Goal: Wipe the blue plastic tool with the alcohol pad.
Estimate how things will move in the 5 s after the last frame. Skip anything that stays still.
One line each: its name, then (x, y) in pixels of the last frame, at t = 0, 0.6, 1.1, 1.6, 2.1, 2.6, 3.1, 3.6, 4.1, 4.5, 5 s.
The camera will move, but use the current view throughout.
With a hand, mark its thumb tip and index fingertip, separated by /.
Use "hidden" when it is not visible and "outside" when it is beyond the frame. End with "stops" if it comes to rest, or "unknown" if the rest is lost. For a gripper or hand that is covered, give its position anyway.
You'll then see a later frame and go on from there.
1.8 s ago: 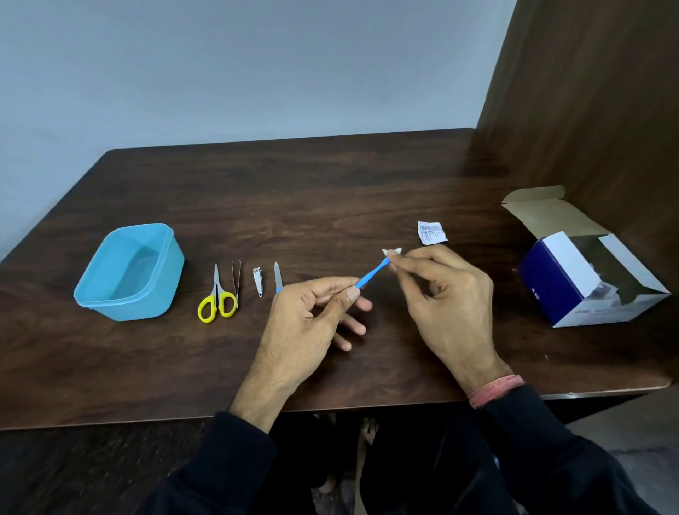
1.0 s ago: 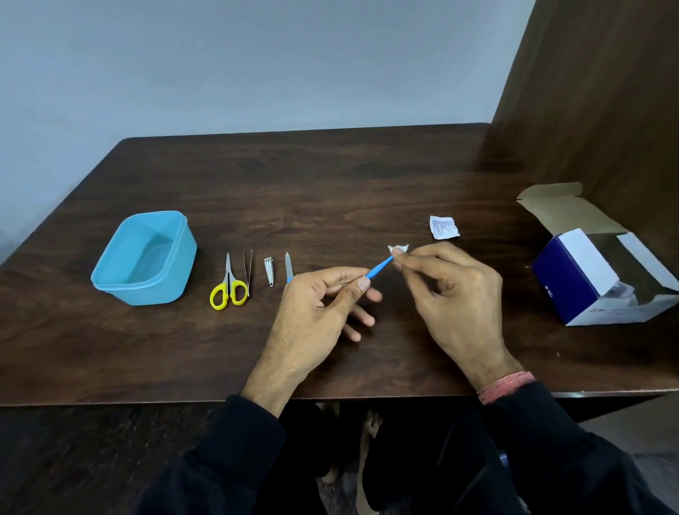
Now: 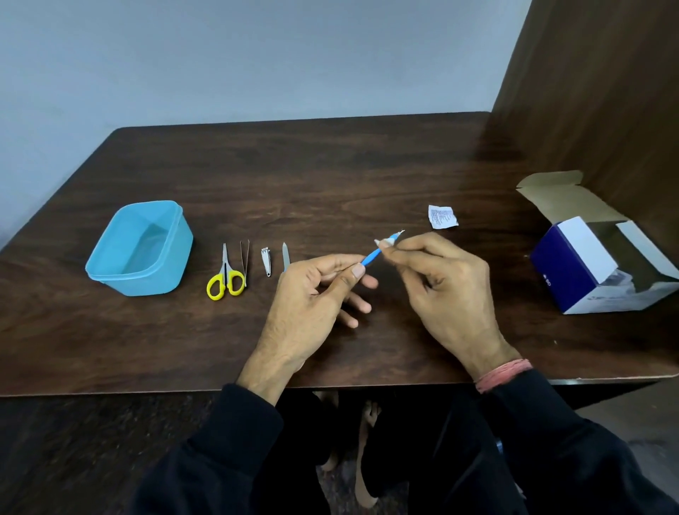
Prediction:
blue plastic cuticle tool: (371, 257) (373, 258) (378, 260) (379, 257) (382, 255) (388, 246) (384, 246) (387, 244) (381, 250) stops
white alcohol pad: (384, 242) (386, 243) (388, 243) (386, 244) (386, 244) (381, 250) (373, 255) (378, 249) (391, 238) (405, 230) (399, 235)
left hand: (354, 269)/(368, 262) (356, 271)/(368, 266) (361, 279)/(376, 258) (359, 278)/(377, 259) (371, 279)/(382, 254) (362, 276)/(376, 270) (355, 272)/(372, 265) stops
right hand: (403, 254)/(389, 242) (401, 255)/(392, 246) (407, 253)/(397, 242) (405, 253)/(393, 244) (406, 254)/(393, 244) (406, 256)/(389, 247) (397, 261)/(380, 254) (404, 260)/(383, 247) (413, 251)/(397, 238) (421, 244)/(413, 228) (417, 248)/(405, 232)

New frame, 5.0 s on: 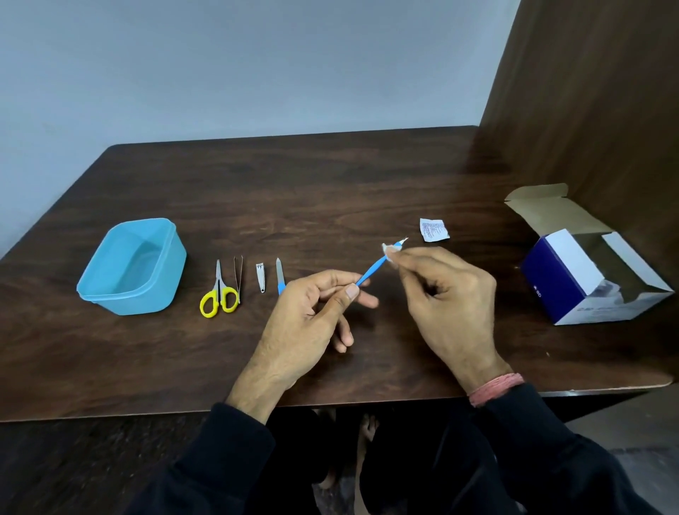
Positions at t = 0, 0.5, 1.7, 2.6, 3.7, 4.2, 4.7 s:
blue plastic cuticle tool: (376, 267) (376, 267) (370, 266) (376, 259) (366, 265) (351, 263) (350, 263)
white alcohol pad: (390, 250) (391, 251) (374, 258) (366, 267) (352, 293) stops
right hand: (409, 263)/(397, 247) (408, 263)/(399, 248) (400, 271)/(379, 254) (395, 276)/(372, 267) (387, 292)/(359, 291) (380, 296)/(355, 295) (381, 291)/(358, 290)

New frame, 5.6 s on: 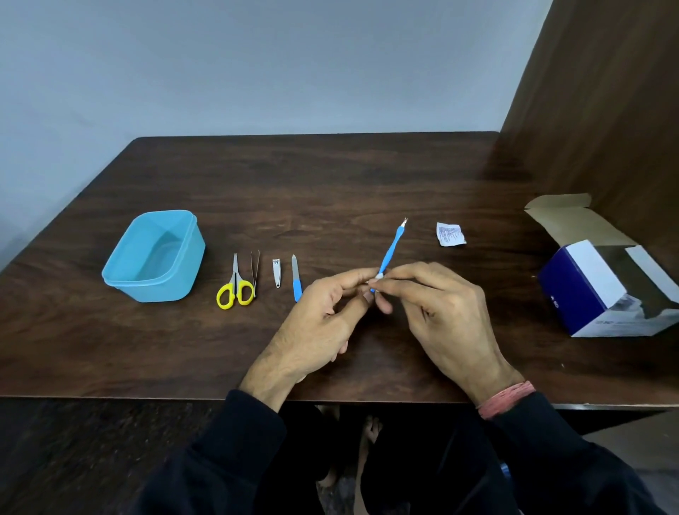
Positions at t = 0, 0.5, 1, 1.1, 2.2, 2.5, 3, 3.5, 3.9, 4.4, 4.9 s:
blue plastic cuticle tool: (388, 256) (387, 272) (385, 270) (385, 267) (386, 275) stops
white alcohol pad: (378, 277) (394, 259) (377, 275) (381, 268) (396, 261) (393, 260) (408, 254) (407, 254) (400, 259) (397, 261) (390, 267)
left hand: (366, 287)/(388, 271) (356, 294)/(385, 279) (367, 281)/(386, 280) (365, 282)/(383, 282) stops
right hand: (404, 284)/(380, 277) (419, 269)/(400, 253) (398, 285)/(383, 275) (408, 274)/(391, 263) (415, 276)/(402, 259) (403, 276)/(398, 260) (425, 267)/(414, 249) (424, 262)/(410, 247) (417, 265)/(404, 253) (411, 270)/(399, 256) (406, 274)/(391, 259)

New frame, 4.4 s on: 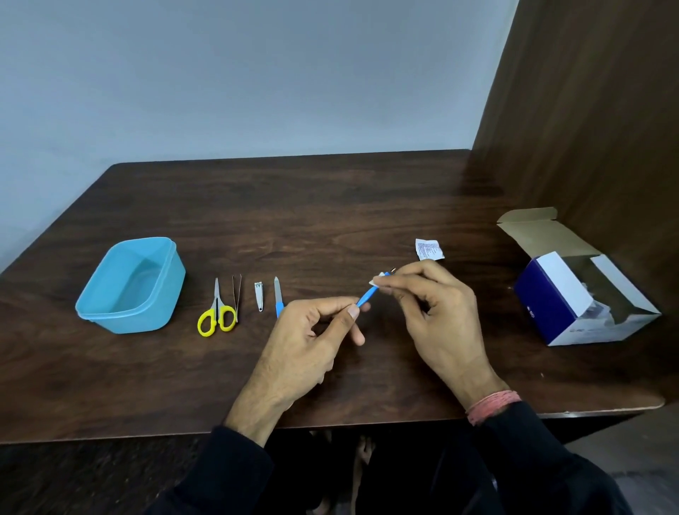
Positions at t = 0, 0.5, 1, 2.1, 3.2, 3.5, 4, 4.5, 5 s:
white alcohol pad: (377, 279) (370, 286) (377, 280) (362, 294) (368, 287) (361, 291) (378, 278) (380, 278) (385, 277)
left hand: (346, 305)/(363, 307) (345, 304)/(362, 306) (346, 303)/(363, 305) (341, 304)/(360, 307) (346, 301)/(353, 332) (342, 299)/(355, 326) (338, 294)/(355, 310) (335, 295)/(357, 306) (333, 295)/(356, 304)
right hand: (391, 287)/(378, 275) (386, 292)/(371, 278) (399, 283)/(380, 270) (390, 293)/(368, 282) (394, 289)/(374, 276) (390, 293)/(367, 280) (401, 283)/(385, 269) (402, 278)/(387, 267) (399, 279)/(393, 270)

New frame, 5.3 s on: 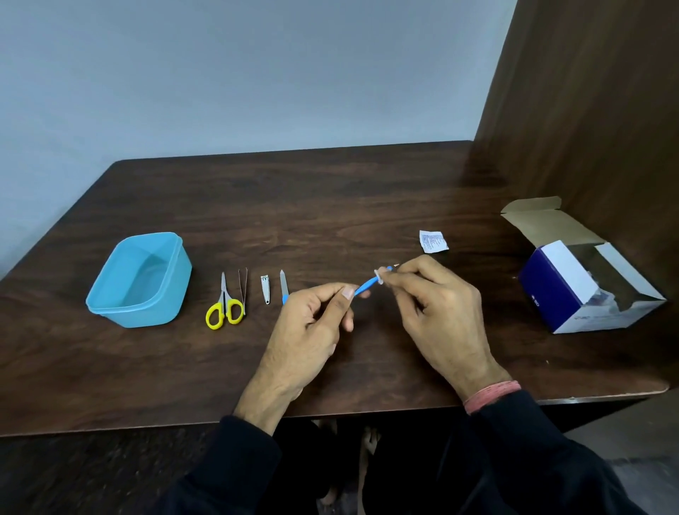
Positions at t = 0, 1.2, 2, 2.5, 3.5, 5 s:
blue plastic cuticle tool: (366, 286) (375, 275) (354, 293) (340, 281) (361, 296) (367, 288)
white alcohol pad: (380, 275) (361, 294) (341, 334) (344, 324) (369, 297) (378, 277)
left hand: (341, 287)/(363, 296) (361, 308)/(365, 290) (354, 283)/(361, 291) (333, 270)/(345, 278) (352, 290)/(368, 285) (355, 290)/(380, 293)
right hand: (396, 275)/(387, 267) (387, 289)/(366, 287) (372, 319)/(347, 318) (367, 316)/(354, 312) (381, 298)/(377, 292) (393, 286)/(387, 275)

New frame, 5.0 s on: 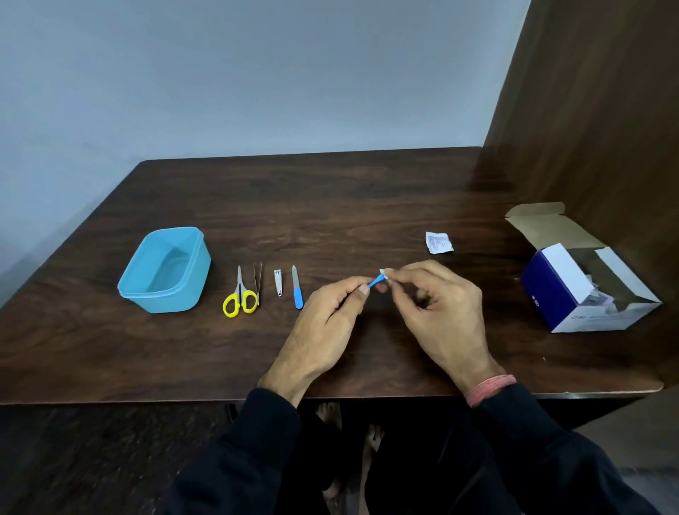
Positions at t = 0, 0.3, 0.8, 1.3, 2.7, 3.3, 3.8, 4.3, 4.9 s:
blue plastic cuticle tool: (373, 282) (375, 281) (374, 282) (374, 283) (369, 286) (368, 290) stops
white alcohol pad: (384, 273) (388, 270) (387, 272) (385, 273) (380, 277) (382, 276) (373, 275) (366, 280) (382, 266)
left hand: (361, 284)/(385, 288) (361, 283)/(384, 288) (361, 282)/(383, 284) (363, 281)/(386, 284) (356, 289)/(376, 299) (359, 304)/(365, 300) (351, 310)/(359, 297) (347, 305)/(356, 295) (347, 305)/(357, 296)
right hand: (398, 282)/(392, 271) (396, 281)/(394, 274) (395, 282)/(394, 279) (397, 284)/(392, 280) (393, 281)/(380, 267) (400, 281)/(383, 266) (392, 279)/(383, 269) (392, 286)/(374, 272) (404, 271)/(391, 260)

